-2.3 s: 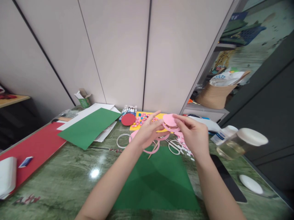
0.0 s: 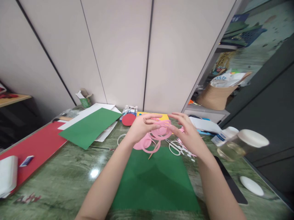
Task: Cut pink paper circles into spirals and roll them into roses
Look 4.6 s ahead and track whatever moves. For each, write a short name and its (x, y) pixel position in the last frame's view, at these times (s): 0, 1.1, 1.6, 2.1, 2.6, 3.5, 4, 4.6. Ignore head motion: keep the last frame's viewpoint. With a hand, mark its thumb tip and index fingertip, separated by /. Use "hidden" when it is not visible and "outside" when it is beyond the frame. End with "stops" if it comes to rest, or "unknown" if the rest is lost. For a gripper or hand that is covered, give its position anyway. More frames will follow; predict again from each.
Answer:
pink paper spiral: (161, 130) (167, 125) (164, 129) (162, 133) (162, 137) (170, 124) (166, 129) (165, 134)
left hand: (161, 126)/(162, 116) (151, 110)/(158, 113) (160, 122)/(159, 111) (161, 126)/(162, 115) (161, 129)/(162, 117) (155, 112)/(157, 109) (159, 124)/(158, 108) (161, 131)/(163, 114)
right hand: (169, 126)/(167, 117) (174, 123)/(175, 122) (170, 127)/(169, 125) (167, 128)/(166, 115) (165, 132)/(164, 131) (177, 121)/(177, 119) (171, 127)/(169, 122) (175, 121)/(171, 118)

